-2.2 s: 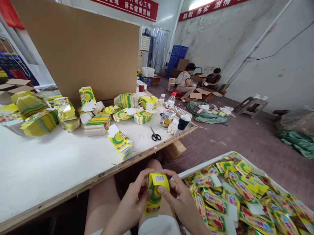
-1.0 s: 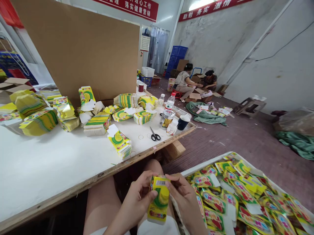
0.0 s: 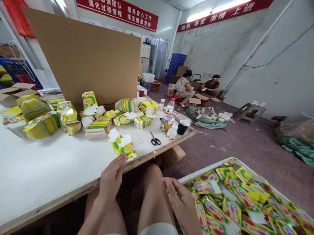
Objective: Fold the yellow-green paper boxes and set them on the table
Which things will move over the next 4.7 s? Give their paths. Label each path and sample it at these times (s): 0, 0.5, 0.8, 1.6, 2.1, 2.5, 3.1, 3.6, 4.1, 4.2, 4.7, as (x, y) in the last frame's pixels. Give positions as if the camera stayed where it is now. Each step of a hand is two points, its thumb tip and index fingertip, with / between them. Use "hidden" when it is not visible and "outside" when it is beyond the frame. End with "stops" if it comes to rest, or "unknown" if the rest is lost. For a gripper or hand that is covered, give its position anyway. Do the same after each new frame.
yellow-green paper box: (126, 148) (152, 184) (148, 189) (143, 191) (143, 188) (152, 183) (152, 192) (153, 192) (150, 199) (151, 188) (150, 183)
left hand: (124, 164)/(130, 158) (141, 185)/(137, 163) (140, 182)/(143, 167) (144, 179)/(148, 176) (145, 180)/(149, 176) (151, 184)/(156, 179) (153, 192)/(161, 189) (157, 202)/(163, 194) (153, 205)/(162, 195) (156, 204)/(160, 186) (149, 185)/(153, 187)
right hand: (167, 179)/(161, 179) (160, 186)/(161, 180) (155, 188)/(155, 183) (152, 192)/(148, 188) (154, 191)/(160, 176) (153, 192)/(148, 188) (150, 194)/(146, 184) (151, 199)/(146, 197) (148, 205)/(145, 206) (151, 194)/(146, 197) (153, 190)/(155, 176)

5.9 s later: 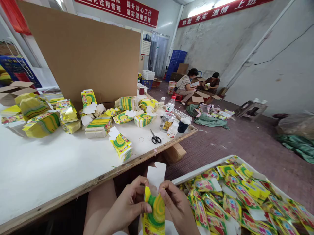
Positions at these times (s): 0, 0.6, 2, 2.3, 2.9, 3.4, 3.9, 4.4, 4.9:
yellow-green paper box: (155, 208) (155, 206) (159, 211) (206, 189) (209, 199) stops
yellow-green paper box: (120, 142) (120, 142) (120, 142) (120, 142) (118, 142) (121, 143) (147, 184) (142, 190) (142, 185)
left hand: (156, 210)/(149, 192) (154, 203)/(156, 183) (160, 198)/(166, 187) (139, 173)/(139, 157) (124, 156)/(125, 151) (122, 158)/(127, 154) (138, 188)/(134, 164) (135, 196)/(146, 175) (143, 180)/(145, 182)
right hand: (161, 188)/(160, 198) (166, 192)/(157, 184) (164, 189)/(162, 189) (200, 185)/(201, 178) (167, 181)/(164, 179) (157, 183)/(154, 182) (155, 188)/(151, 184) (150, 193)/(148, 189) (149, 192)/(148, 202)

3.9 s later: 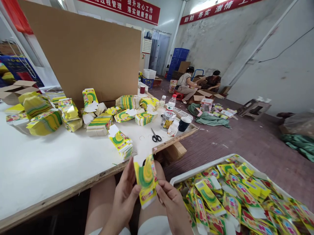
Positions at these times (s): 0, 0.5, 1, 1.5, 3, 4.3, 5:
yellow-green paper box: (146, 180) (141, 186) (141, 181) (148, 179) (151, 194) (154, 198) hidden
left hand: (138, 184)/(134, 161) (135, 192)/(146, 172) (143, 177)/(145, 179) (142, 179)/(138, 164) (151, 190)/(152, 175) (154, 192)/(157, 179) (125, 156)/(126, 148)
right hand: (155, 185)/(151, 181) (150, 189)/(148, 186) (148, 189)/(148, 198) (153, 189)/(155, 172) (162, 183)/(156, 175) (160, 181)/(158, 178) (173, 181)/(172, 179)

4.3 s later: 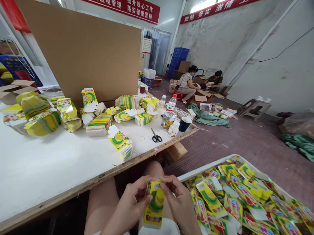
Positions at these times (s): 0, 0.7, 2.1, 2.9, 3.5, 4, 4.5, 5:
yellow-green paper box: (120, 141) (120, 141) (147, 190) (149, 184) (150, 186) (153, 191) (153, 207) (154, 205)
left hand: (155, 195)/(158, 181) (125, 156)/(126, 148) (140, 190)/(150, 176) (150, 182)/(149, 171) (147, 184)/(142, 164) (147, 188)/(145, 166) (152, 201)/(151, 186) (154, 194)/(149, 171)
right hand: (161, 183)/(159, 179) (174, 183)/(173, 181) (155, 189)/(152, 184) (153, 188)/(155, 195) (154, 187)/(155, 176) (159, 189)/(161, 170) (162, 189)/(158, 200) (164, 184)/(170, 166)

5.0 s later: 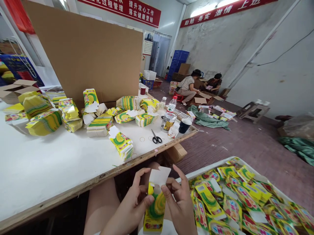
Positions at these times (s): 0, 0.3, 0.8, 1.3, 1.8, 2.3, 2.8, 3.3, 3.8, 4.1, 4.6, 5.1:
yellow-green paper box: (156, 205) (155, 206) (153, 201) (153, 199) (155, 201) (203, 189) hidden hidden hidden hidden hidden hidden
yellow-green paper box: (121, 141) (121, 141) (121, 141) (121, 141) (121, 141) (121, 141) (122, 142) (154, 180) (145, 192) (149, 189) (155, 204) (156, 209)
left hand: (154, 194)/(149, 171) (153, 195)/(156, 183) (151, 193)/(154, 178) (151, 192)/(154, 176) (154, 191)/(154, 176) (138, 164)/(137, 149) (125, 154)/(127, 152) (144, 195)/(140, 169) (147, 186)/(151, 177) (148, 183)/(148, 177) (151, 201)/(152, 183) (154, 204)/(156, 182)
right hand: (164, 184)/(170, 167) (168, 192)/(159, 182) (155, 188)/(153, 178) (156, 189)/(155, 176) (159, 188)/(157, 175) (197, 183)/(196, 179) (163, 182)/(161, 182) (159, 184)/(156, 178) (150, 196)/(149, 189) (151, 192)/(151, 195) (161, 193)/(155, 182) (167, 190)/(159, 184)

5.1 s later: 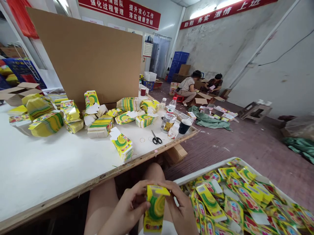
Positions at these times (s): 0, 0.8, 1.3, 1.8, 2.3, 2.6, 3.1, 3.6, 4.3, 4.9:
yellow-green paper box: (155, 208) (154, 200) (204, 194) hidden hidden hidden hidden hidden hidden hidden
yellow-green paper box: (121, 142) (121, 142) (121, 142) (120, 138) (159, 181) (150, 196) (154, 188) (160, 207) (153, 206) (157, 206)
left hand: (153, 203)/(155, 182) (153, 195)/(154, 178) (134, 157)/(131, 144) (118, 150)/(120, 145) (142, 202)/(144, 182) (141, 188)/(150, 180) (150, 186)/(149, 176) (153, 204)/(153, 188) (151, 200)/(154, 181) (156, 201)/(156, 183)
right hand: (166, 190)/(158, 184) (158, 189)/(158, 177) (188, 184)/(192, 180) (160, 182)/(157, 187) (157, 185)/(155, 179) (154, 193)/(154, 189) (154, 191)/(155, 196) (162, 191)/(158, 193) (157, 195)/(155, 183) (159, 191)/(156, 182)

